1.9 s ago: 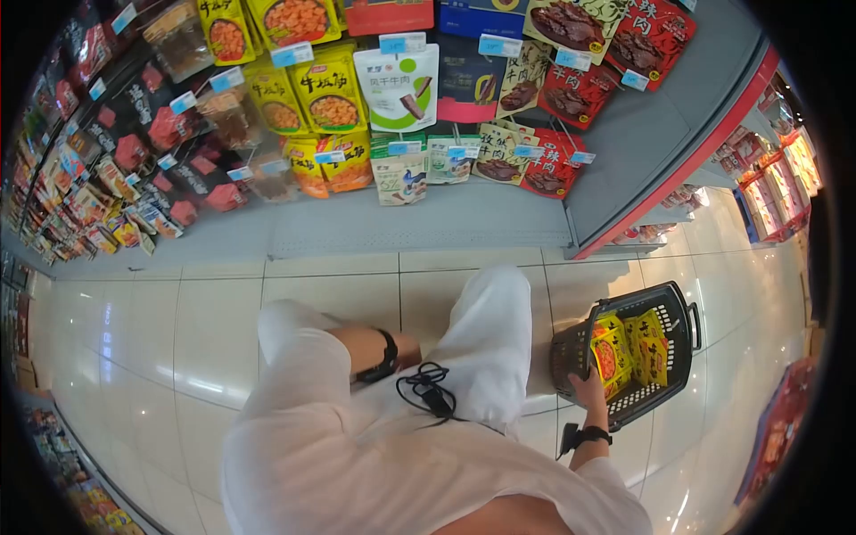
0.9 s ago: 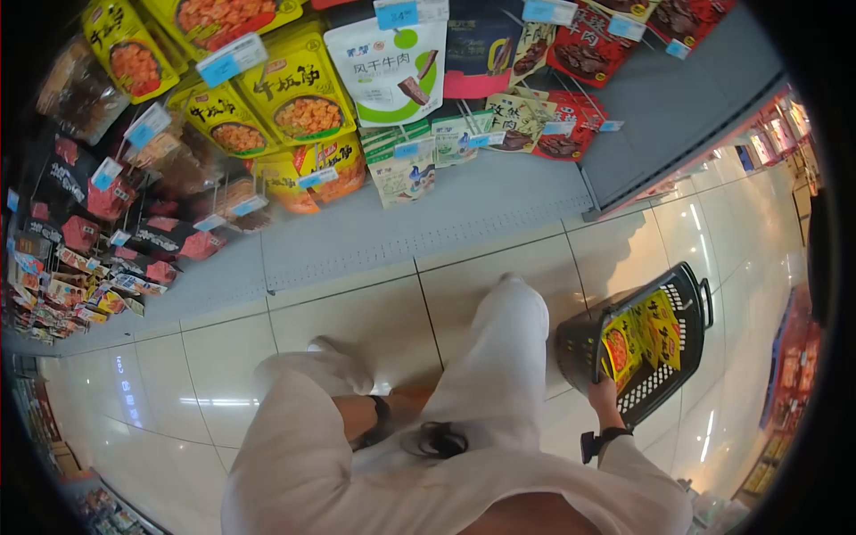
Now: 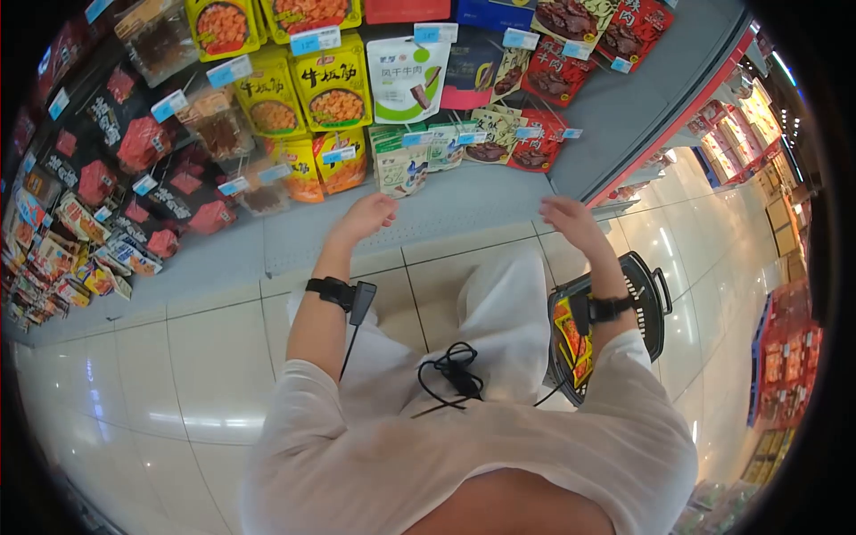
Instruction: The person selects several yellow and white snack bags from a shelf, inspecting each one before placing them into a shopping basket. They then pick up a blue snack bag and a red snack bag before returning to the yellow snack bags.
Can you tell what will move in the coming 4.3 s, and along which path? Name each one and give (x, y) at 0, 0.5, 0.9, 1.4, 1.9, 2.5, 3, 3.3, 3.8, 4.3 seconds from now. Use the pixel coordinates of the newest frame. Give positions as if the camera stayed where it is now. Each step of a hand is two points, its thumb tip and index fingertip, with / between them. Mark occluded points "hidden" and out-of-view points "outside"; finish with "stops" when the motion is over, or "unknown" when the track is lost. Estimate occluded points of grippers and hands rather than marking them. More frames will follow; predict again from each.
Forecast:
white and green snack bag: (403, 170) (403, 170) (401, 169) (411, 177) (438, 188) (450, 173) (434, 152) (558, 136) (624, 309) (605, 305)
left hand: (395, 207)/(393, 209) (406, 236)/(400, 228) (415, 197)/(408, 189) (404, 181)/(397, 172) (425, 173)/(409, 160) (441, 184)/(443, 178) (426, 167)/(423, 161) (445, 174)/(450, 174) (450, 191)/(453, 190) (450, 203)/(451, 203)
right hand: (545, 212)/(543, 206) (436, 166)/(440, 155) (425, 156)/(430, 141) (428, 163)/(428, 163) (465, 162)/(462, 161) (497, 143)/(485, 139) (474, 171)/(471, 173) (574, 185)/(574, 190) (622, 331)/(621, 334) (601, 334)/(606, 329)

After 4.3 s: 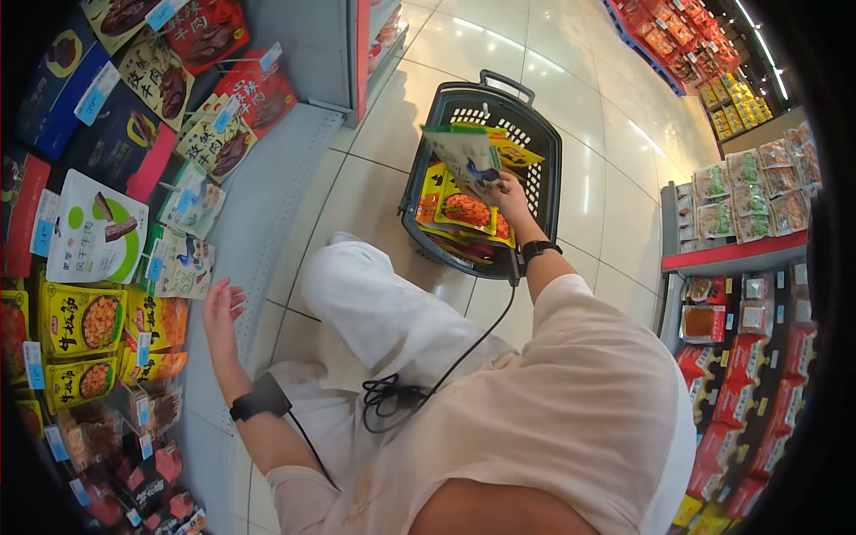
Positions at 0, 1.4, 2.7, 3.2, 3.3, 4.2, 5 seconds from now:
white and green snack bag: (464, 159) hidden (451, 197) stops
white and green snack bag: (181, 263) (181, 263) (186, 269) (186, 281) (192, 286) (210, 273) (306, 225)
left hand: (224, 290)/(228, 280) (176, 313)/(164, 313) (163, 291)/(155, 288) (160, 300)/(160, 298) (161, 306)/(161, 303) (173, 324)/(181, 305) (272, 272)/(275, 238)
right hand: (488, 191)/(489, 181) (254, 197)/(257, 182) (178, 288)/(173, 290) (189, 265)/(184, 261) (191, 260)/(186, 251) (190, 261)/(195, 255) (333, 213)/(321, 214)

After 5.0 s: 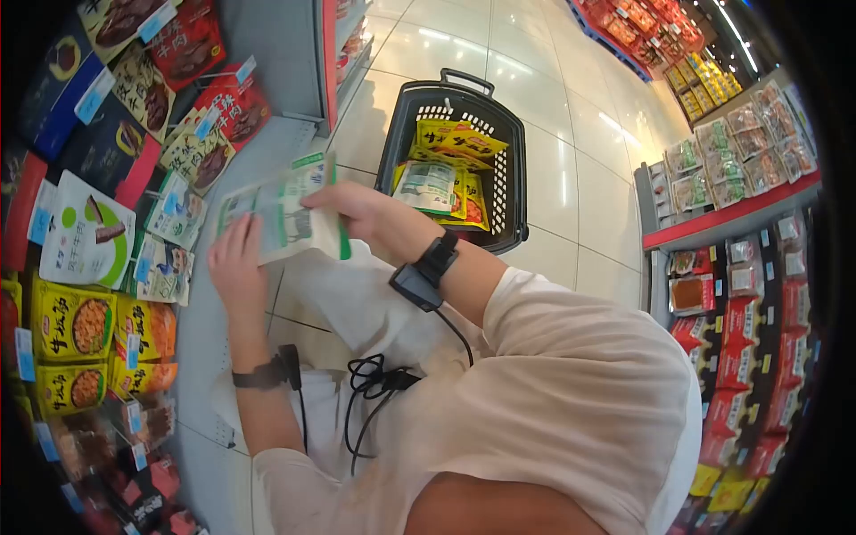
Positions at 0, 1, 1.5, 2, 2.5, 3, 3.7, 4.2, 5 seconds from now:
white and green snack bag: (284, 211) (460, 187) stops
left hand: (253, 253)/(254, 217) (264, 266)/(251, 244) (234, 278)/(222, 259) (188, 316)/(173, 305) (150, 317)/(140, 322) (151, 293)/(132, 307) (159, 311)/(156, 305) (147, 289)/(133, 296) (145, 290)/(134, 292)
right hand: (306, 190)/(296, 195) (474, 198)/(467, 200) (344, 120)/(332, 126) (198, 274)/(200, 283) (190, 286)/(194, 292) (196, 265)/(201, 273) (195, 283)/(205, 294) (186, 288)/(197, 295) (182, 292)/(189, 302)

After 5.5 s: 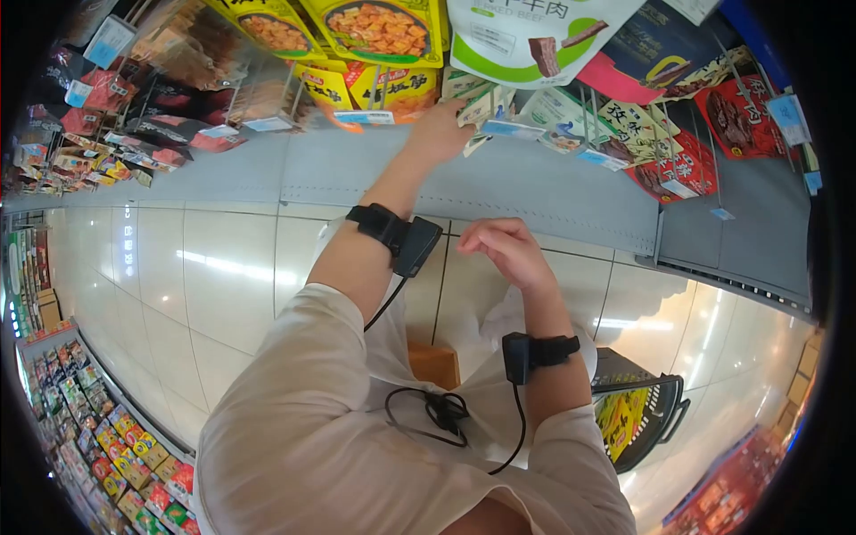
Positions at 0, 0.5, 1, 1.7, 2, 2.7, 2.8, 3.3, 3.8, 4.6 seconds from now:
white and green snack bag: (481, 115) (483, 121) (475, 133) (474, 179) (473, 190) (595, 271) (621, 312) (614, 433) (587, 427) (586, 421)
left hand: (473, 126)/(461, 105) (467, 122)/(461, 108) (462, 111)/(460, 109) (429, 162)/(432, 154) (419, 182)/(424, 180) (551, 357)/(567, 346) (563, 348)/(582, 332) (544, 313)/(556, 297) (524, 304)/(535, 286) (511, 295)/(520, 276)
right hand: (482, 233)/(470, 247) (480, 222)/(463, 233) (486, 219)/(470, 230) (517, 207)/(512, 197) (557, 206)/(518, 194) (595, 331)/(596, 309) (622, 376)/(629, 358) (599, 452)/(604, 448) (570, 442)/(575, 437) (573, 433)/(573, 426)

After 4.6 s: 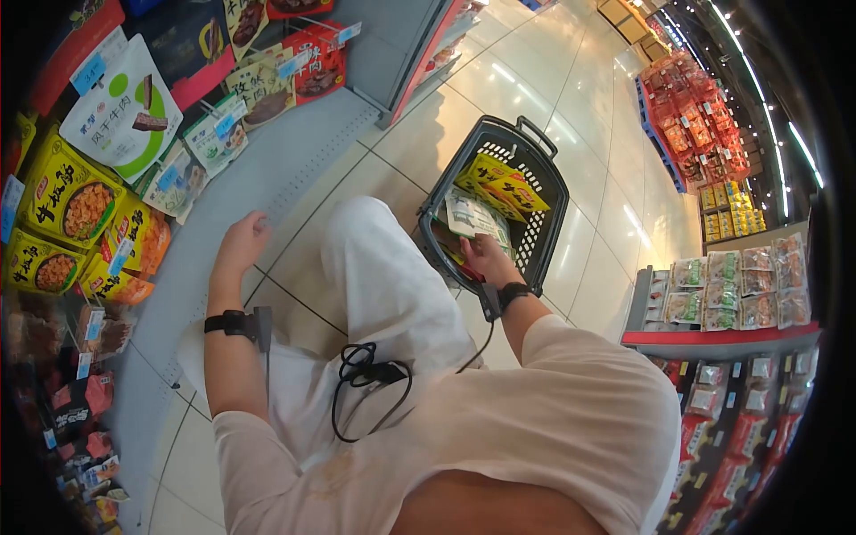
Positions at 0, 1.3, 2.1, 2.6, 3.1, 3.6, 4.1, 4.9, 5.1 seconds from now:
white and green snack bag: (477, 221) hidden hidden hidden hidden hidden hidden (465, 208) (465, 208)
white and green snack bag: (174, 183) (174, 183) (181, 194) (187, 219) (190, 253) (200, 238) (212, 212) (270, 167) (341, 164)
left hand: (267, 230)/(263, 218) (160, 230)/(143, 228) (161, 192)/(157, 190) (153, 213)/(152, 209) (151, 249)/(153, 248) (146, 233)/(155, 233) (147, 216)/(168, 217) (210, 170)/(220, 152) (267, 171)/(286, 164)
right hand: (474, 235)/(469, 234) (196, 226)/(196, 233) (215, 175)/(214, 186) (213, 192)/(214, 203) (210, 210)/(212, 211) (205, 210)/(209, 219) (227, 197)/(204, 190) (323, 182)/(316, 163) (411, 181)/(402, 162)

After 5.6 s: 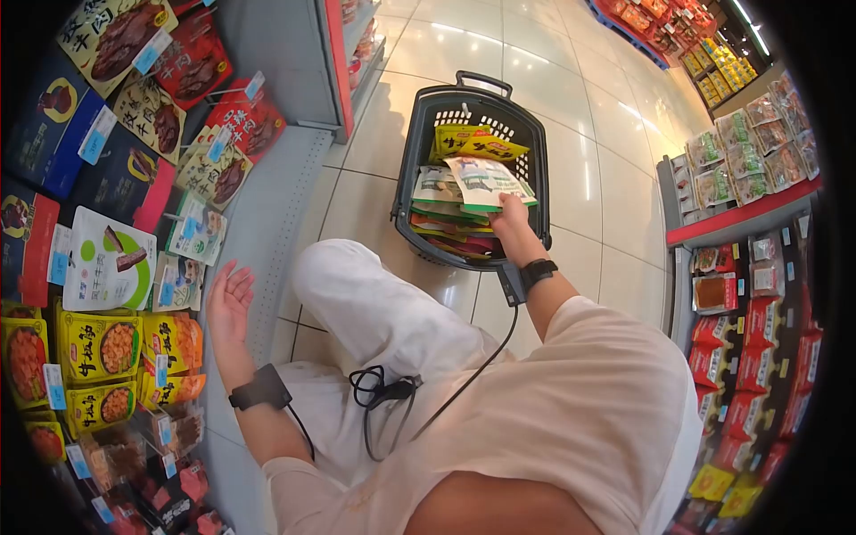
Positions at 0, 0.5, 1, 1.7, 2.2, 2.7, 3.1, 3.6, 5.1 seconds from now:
left hand: (221, 274)/(233, 262) (216, 282)/(226, 271) (214, 287)/(223, 277) (180, 369)/(185, 355) (188, 439)/(194, 432) (133, 422)/(130, 420) (152, 402)/(144, 404) (131, 397)/(110, 387) (130, 413)/(133, 412)
right hand: (498, 190)/(501, 186) (489, 207)/(486, 200) (485, 202)/(477, 204) (170, 292)/(178, 314) (226, 340)/(233, 345) (212, 323)/(217, 325) (225, 326)/(231, 328) (239, 323)/(245, 327) (228, 332)/(237, 336)

